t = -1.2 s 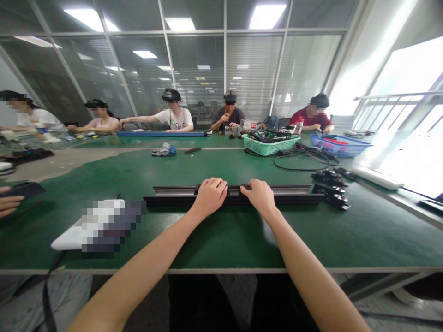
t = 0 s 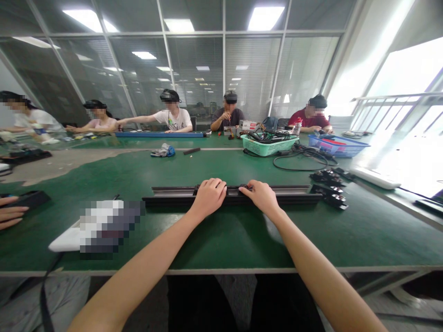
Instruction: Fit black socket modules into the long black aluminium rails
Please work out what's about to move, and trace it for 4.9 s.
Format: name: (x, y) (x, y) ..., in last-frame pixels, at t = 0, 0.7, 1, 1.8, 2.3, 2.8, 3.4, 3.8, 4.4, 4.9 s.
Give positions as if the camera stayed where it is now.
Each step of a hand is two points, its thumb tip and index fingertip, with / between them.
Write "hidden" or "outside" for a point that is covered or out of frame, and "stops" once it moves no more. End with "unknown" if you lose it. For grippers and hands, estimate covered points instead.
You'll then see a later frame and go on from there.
black socket module: (247, 188) (249, 189) (250, 188) (253, 188) (254, 188) (257, 188) (257, 187) (261, 188) stops
right hand: (241, 188)/(247, 190) (246, 188)/(251, 191) (247, 188)/(252, 191) (248, 190)/(256, 190) (250, 190)/(257, 190) (254, 189)/(260, 191) (253, 188)/(259, 187) (258, 188)/(263, 187) stops

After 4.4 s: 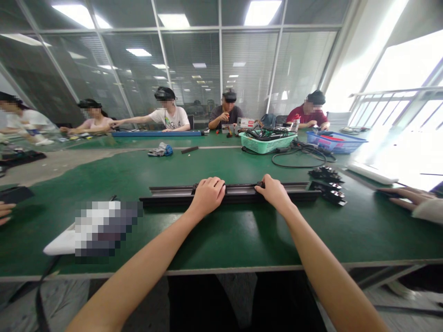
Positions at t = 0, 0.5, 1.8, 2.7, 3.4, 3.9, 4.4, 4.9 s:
black socket module: (262, 185) (262, 185) (266, 185) (268, 185) (271, 185) (272, 185) stops
right hand: (257, 187)/(262, 183) (258, 187)/(262, 186) (262, 186)/(266, 185) (265, 186)/(268, 185) (266, 186)/(270, 185) (268, 186)/(271, 185) stops

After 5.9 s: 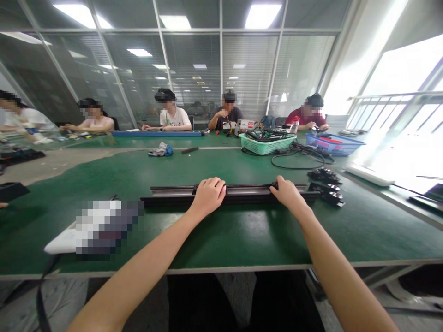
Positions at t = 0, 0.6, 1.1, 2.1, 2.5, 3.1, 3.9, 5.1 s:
black socket module: (276, 185) (277, 186) (280, 186) (285, 186) (286, 186) (291, 185) (295, 185) (299, 185)
right hand: (272, 187)/(275, 184) (273, 186)/(277, 185) (276, 186)/(279, 185) (282, 186)/(285, 183) (282, 186)/(285, 184) (287, 185)/(291, 183) (289, 187)/(293, 184) (292, 186)/(294, 182)

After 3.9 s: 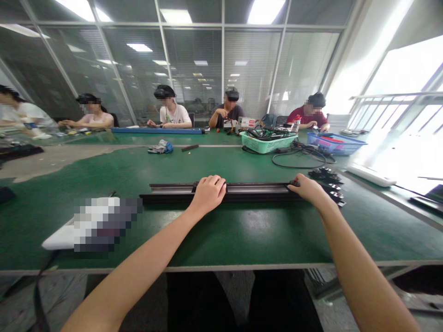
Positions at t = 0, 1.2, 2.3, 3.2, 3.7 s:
black socket module: (296, 184) (300, 185) (307, 185) (311, 185) (314, 185)
right hand: (289, 186)/(293, 183) (293, 186)/(295, 181) (300, 184)/(307, 186) (303, 185)/(308, 185) (306, 185)/(313, 184)

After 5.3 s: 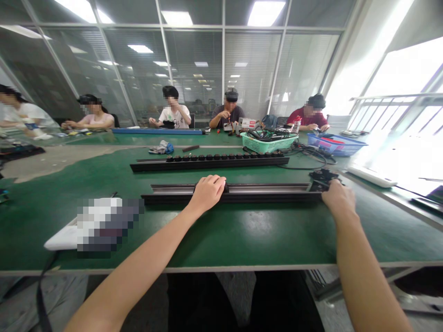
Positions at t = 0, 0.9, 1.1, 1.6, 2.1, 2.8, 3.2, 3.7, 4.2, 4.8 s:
black socket module: (226, 187) (224, 187) (225, 187) (229, 187) (231, 186) (234, 186) (238, 185) (240, 186) (241, 186) (247, 186)
left hand: (224, 183)/(226, 182) (216, 180)/(214, 184) stops

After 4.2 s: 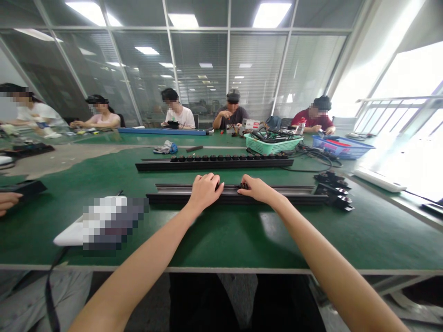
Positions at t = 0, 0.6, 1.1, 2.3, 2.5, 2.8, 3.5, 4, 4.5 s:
black socket module: (245, 187) (251, 188) (256, 187) (270, 187) (273, 186) (275, 187) (276, 188) (282, 188) (290, 186)
right hand: (239, 191)/(241, 187) (246, 189)/(247, 187) (251, 189)/(253, 187) (265, 188)/(268, 185) (267, 188)/(271, 186) (268, 189)/(273, 187) (269, 188)/(274, 186) (276, 188)/(280, 186) (284, 188)/(288, 186)

